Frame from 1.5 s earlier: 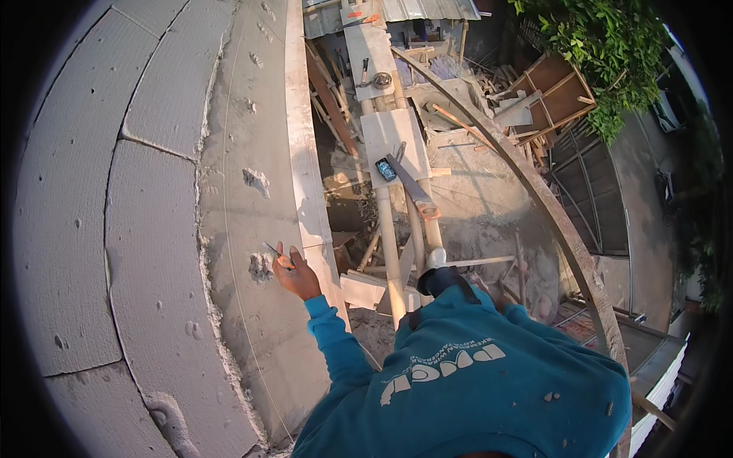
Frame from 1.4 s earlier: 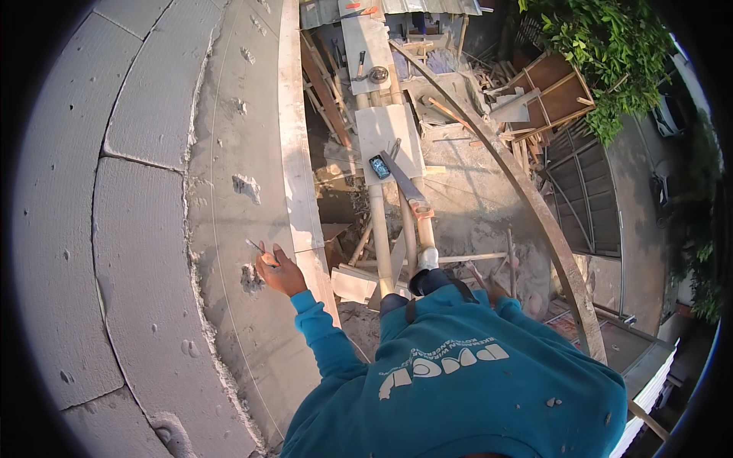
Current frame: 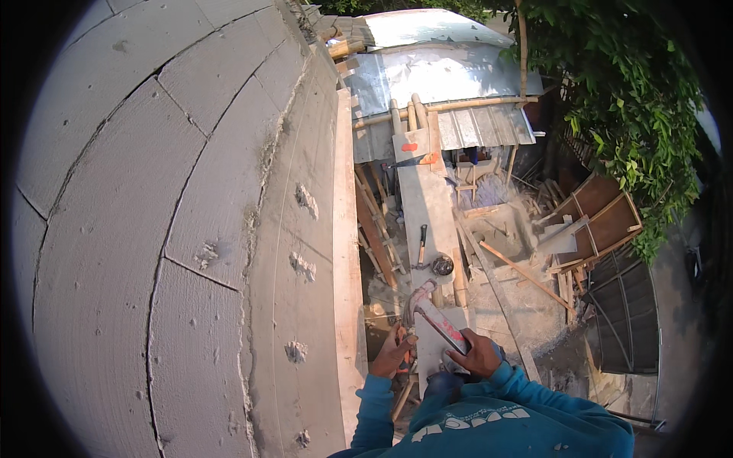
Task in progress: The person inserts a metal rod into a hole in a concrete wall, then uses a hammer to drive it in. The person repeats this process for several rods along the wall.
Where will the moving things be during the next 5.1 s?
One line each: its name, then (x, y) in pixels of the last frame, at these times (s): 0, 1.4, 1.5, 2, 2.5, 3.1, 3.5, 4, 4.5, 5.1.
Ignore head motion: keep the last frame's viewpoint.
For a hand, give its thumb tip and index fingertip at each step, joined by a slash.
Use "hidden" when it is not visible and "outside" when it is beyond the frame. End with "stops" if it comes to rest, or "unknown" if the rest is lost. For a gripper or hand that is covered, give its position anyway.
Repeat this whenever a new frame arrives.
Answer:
hooked metal rod: hidden (332, 9) (332, 9) (327, 16) (334, 28) (343, 57) (344, 80) (339, 122) (341, 186) (330, 188)
red-flecked claw hammer: (439, 322) hidden hidden (373, 177) (377, 172) (382, 166) (379, 188) (400, 211) (433, 195) (442, 207)
left hand: (410, 336)/(401, 326) (384, 241)/(379, 242) (382, 222)/(379, 222) (375, 181)/(371, 186) (378, 168)/(376, 176) (385, 167)/(380, 170) (389, 186)/(378, 192) (396, 203)/(396, 221) (427, 189)/(432, 203) (434, 203)/(438, 218)
right hand: (450, 355)/(458, 339) (371, 43)/(369, 43) (349, 34)/(349, 32) (332, 25)/(331, 28) (351, 53)/(347, 57) (351, 82)/(347, 85) (345, 108)/(343, 111) (361, 145)/(361, 147) (367, 188)/(364, 188) (361, 208)/(361, 211)

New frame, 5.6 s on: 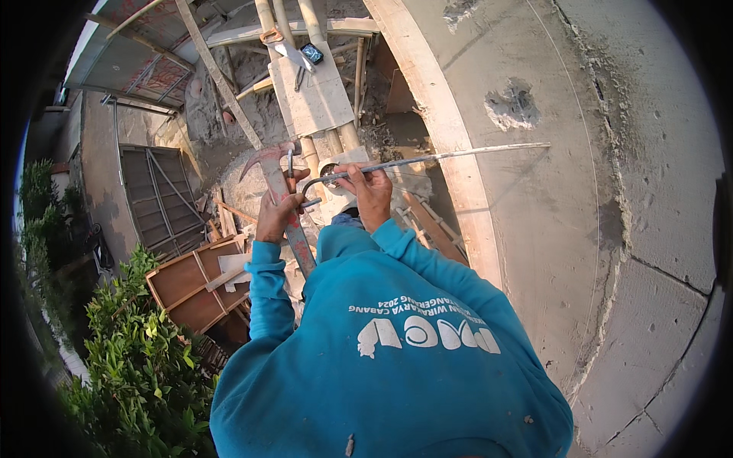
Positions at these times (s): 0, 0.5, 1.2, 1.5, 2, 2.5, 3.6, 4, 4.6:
hooked metal rod: (412, 160) (384, 189) (438, 181) (429, 142) (512, 154) (545, 124) (537, 114) stops
red-flecked claw hammer: (282, 195) (269, 185) (364, 119) (336, 113) (406, 174) (438, 146) (432, 145) (436, 143) (434, 138)
small orange-handled chisel: (290, 167) (276, 151) (411, 132) (357, 77) (413, 152) (434, 114) (426, 116) (432, 112) (433, 111)
left hand: (300, 195)/(299, 175) (293, 177)/(285, 149) (393, 180)/(414, 132) (363, 109)/(369, 85) (404, 153)/(405, 147) (445, 130)/(440, 120) (439, 135)/(433, 122) (448, 134)/(438, 119) (447, 133)/(441, 119)
right hand: (354, 167)/(349, 165) (367, 188)/(355, 176) (436, 198)/(435, 176) (459, 191)/(467, 167) (499, 152)/(497, 156) (537, 118)/(535, 118) (530, 111)/(531, 113) (530, 113)/(532, 115) (531, 116)/(524, 109)

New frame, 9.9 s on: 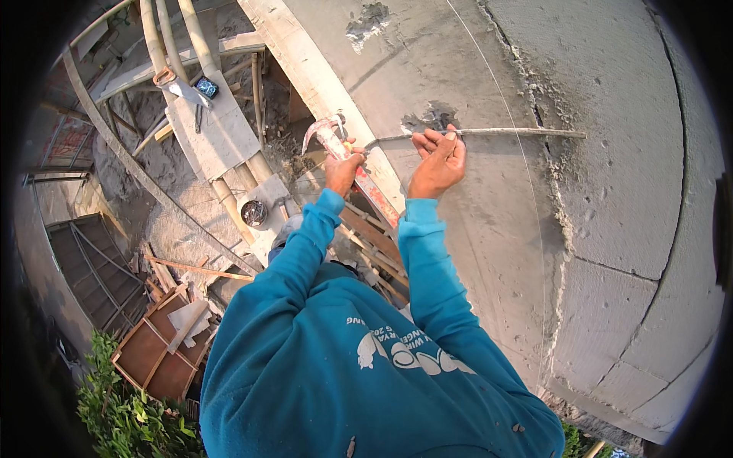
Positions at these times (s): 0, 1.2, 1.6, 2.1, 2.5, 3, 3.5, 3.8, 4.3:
hooked metal rod: (467, 132) (465, 131) (464, 129) (455, 124) (461, 128) (467, 128) (464, 165) (455, 225) (430, 253)
red-flecked claw hammer: (349, 163) (345, 167) (345, 160) (341, 153) (351, 162) (354, 163) (333, 190) (312, 206) (339, 222)
small orange-handled chisel: (345, 132) (349, 140) (348, 137) hidden hidden hidden (330, 158) (319, 187) (351, 207)
left hand: (360, 157)/(354, 141) (364, 161)/(353, 145) (364, 155)/(355, 139) (361, 154)/(353, 138) (365, 155)/(356, 141) (368, 153)/(358, 139) (348, 178)/(338, 162) (334, 200)/(323, 181) (358, 223)/(356, 207)
right hand: (453, 135)/(446, 128) (452, 133)/(444, 126) (447, 136)/(431, 133) (457, 133)/(437, 124) (467, 134)/(441, 125) (472, 132)/(445, 124) (474, 171)/(441, 159) (478, 238)/(443, 212) (464, 295)/(450, 271)

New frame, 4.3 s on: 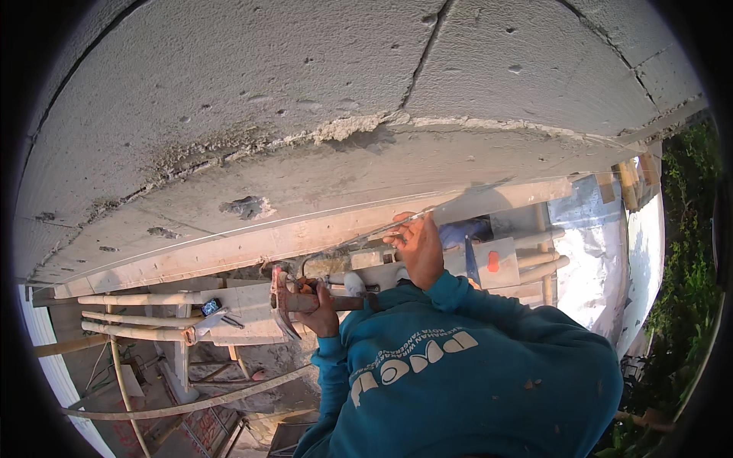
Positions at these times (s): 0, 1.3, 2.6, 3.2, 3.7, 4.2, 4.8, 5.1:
hooked metal rod: (372, 232) (468, 209) (459, 208) (439, 208) (470, 222) (478, 217) (480, 213) (475, 211)
red-flecked claw hammer: (313, 302) hidden (370, 218) (361, 256) (305, 274) (288, 244) (283, 253) (277, 252)
small orange-handled chisel: (305, 287) hidden hidden hidden (295, 238) (271, 211) (276, 216) (267, 216)
left hand: (320, 286)/(307, 281) (397, 199)/(385, 185) (399, 208)/(388, 197) (373, 241)/(363, 232) (309, 240)/(305, 235) (283, 210)/(283, 208) (290, 220)/(288, 220) (284, 220)/(281, 222)
right hand: (431, 215)/(399, 219) (498, 208)/(469, 203) (495, 202)/(466, 197) (495, 199)/(465, 200) (547, 195)/(519, 198) (541, 192)/(514, 201) (527, 192)/(503, 200) (516, 191)/(490, 200)

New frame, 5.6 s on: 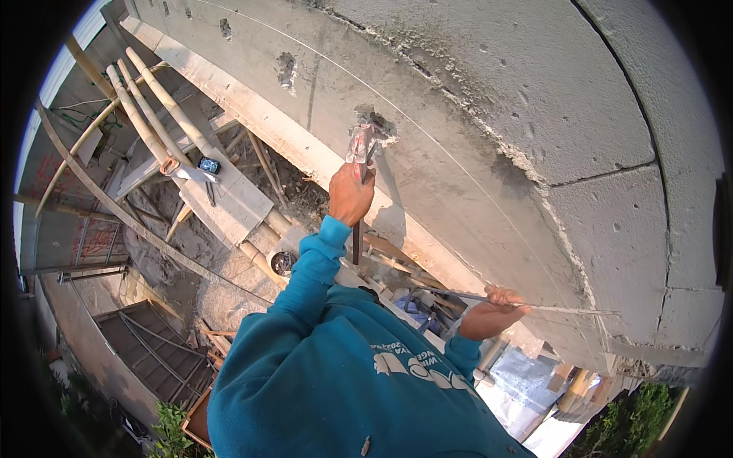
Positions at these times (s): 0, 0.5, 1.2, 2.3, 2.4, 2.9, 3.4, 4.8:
hooked metal rod: (510, 305) (469, 276) (386, 245) (351, 253) (352, 251) (397, 188) (410, 136) (412, 116)
red-flecked claw hammer: (360, 177) (299, 251) (288, 266) hidden hidden (290, 279) stops
left hand: (372, 173)/(366, 168) (297, 230)/(292, 228) (289, 277)/(284, 273) (309, 274)/(304, 273) (311, 274)/(306, 270) (328, 228)/(319, 219) (349, 180)/(344, 178) (351, 184)/(349, 183)
right hand: (529, 311)/(508, 303) (470, 277)/(450, 272) (382, 244)/(374, 244) (360, 250)/(357, 248) (358, 250)/(356, 247) (389, 191)/(377, 186) (385, 142)/(376, 142) (391, 118)/(394, 129)

